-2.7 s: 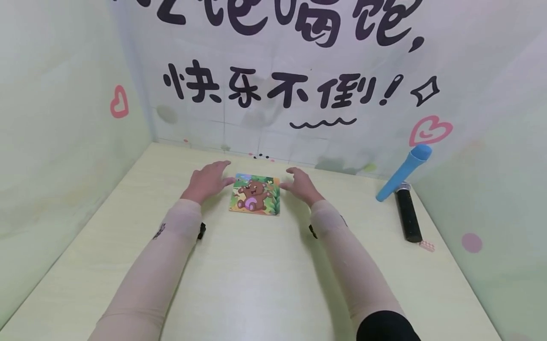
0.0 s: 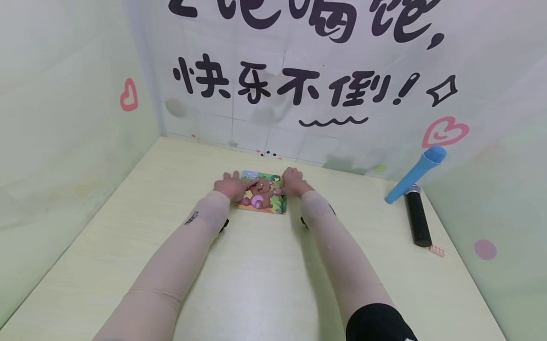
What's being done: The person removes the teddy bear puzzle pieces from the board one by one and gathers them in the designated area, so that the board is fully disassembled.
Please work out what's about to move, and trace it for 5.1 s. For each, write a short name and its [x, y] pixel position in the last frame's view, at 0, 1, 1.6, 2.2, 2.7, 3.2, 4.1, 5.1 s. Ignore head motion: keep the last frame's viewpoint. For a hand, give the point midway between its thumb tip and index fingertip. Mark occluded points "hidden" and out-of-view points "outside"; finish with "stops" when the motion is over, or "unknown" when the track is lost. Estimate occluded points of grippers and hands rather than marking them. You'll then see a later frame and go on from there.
green and yellow corner puzzle piece: [276, 182] [277, 181] [279, 182] [292, 181] [304, 181] [319, 183] [344, 189] [353, 197]
right hand: [281, 186] [281, 178] [284, 180] [298, 181] [310, 181] [325, 184] [351, 189] [362, 194]

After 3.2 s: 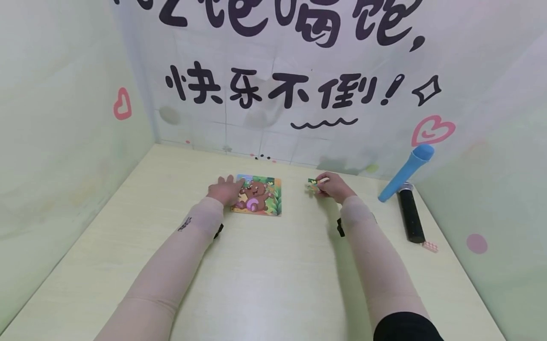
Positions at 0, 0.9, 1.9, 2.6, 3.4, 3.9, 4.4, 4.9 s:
green and yellow corner puzzle piece: [312, 184] [337, 189] [346, 197] stops
right hand: [318, 184] [344, 189] [354, 194] [355, 196] [325, 180] [303, 178] [279, 181] [272, 182]

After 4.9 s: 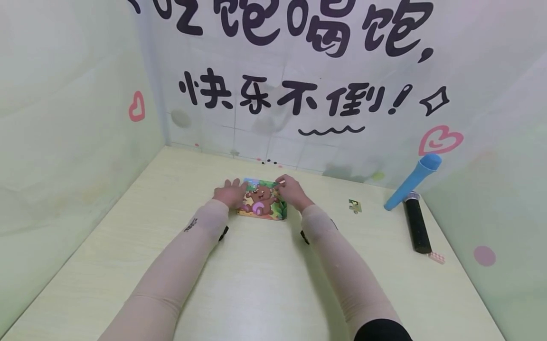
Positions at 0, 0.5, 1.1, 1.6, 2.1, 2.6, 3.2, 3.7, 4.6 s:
green and brown edge puzzle piece: [264, 188] [264, 188] [264, 188] [264, 188] [264, 187] [265, 186] [272, 185] [282, 183] [301, 181]
right hand: [278, 186] [278, 184] [275, 184] [270, 184] [268, 183] [270, 183] [278, 183] [288, 182] [307, 180]

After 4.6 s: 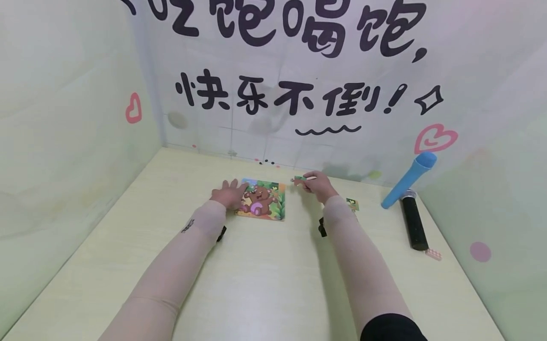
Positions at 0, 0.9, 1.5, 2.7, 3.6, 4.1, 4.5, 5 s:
green and brown edge puzzle piece: [298, 181] [320, 183] [326, 191] [329, 197] stops
right hand: [304, 180] [324, 182] [333, 189] [337, 196] [337, 188] [322, 182] [307, 177] [291, 177]

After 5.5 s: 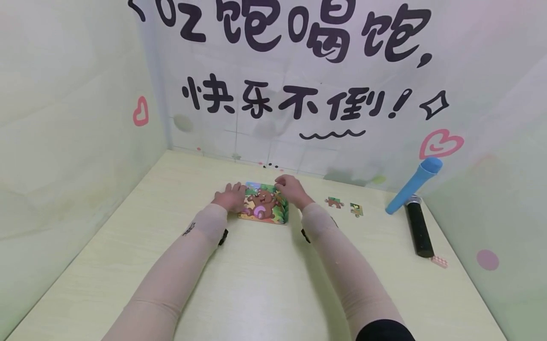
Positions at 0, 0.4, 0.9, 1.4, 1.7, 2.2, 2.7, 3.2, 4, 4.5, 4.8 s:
blue and green corner puzzle piece: [252, 189] [252, 189] [252, 189] [252, 189] [252, 189] [252, 188] [252, 188] [253, 187] [275, 186] [288, 189] [297, 193]
right hand: [276, 183] [269, 186] [261, 188] [261, 187] [262, 186] [261, 184] [257, 185] [260, 186] [281, 184] [294, 187] [303, 191]

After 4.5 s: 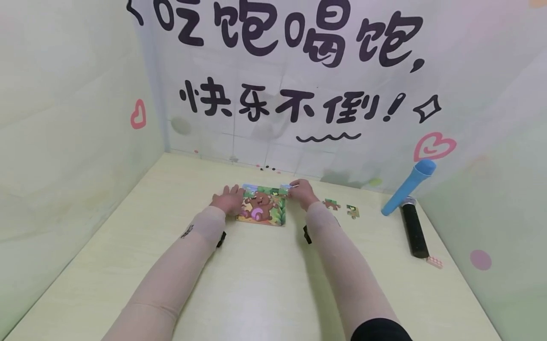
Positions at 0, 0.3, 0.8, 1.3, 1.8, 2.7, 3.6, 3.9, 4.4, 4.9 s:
blue and green corner puzzle piece: [285, 191] [294, 194] [306, 198] stops
left hand: [245, 200] [245, 200] [245, 200] [244, 199] [244, 199] [244, 200] [247, 192] stops
right hand: [290, 189] [299, 193] [311, 197] [314, 196] [318, 193] [310, 198] [280, 207] [280, 208] [280, 207] [279, 202]

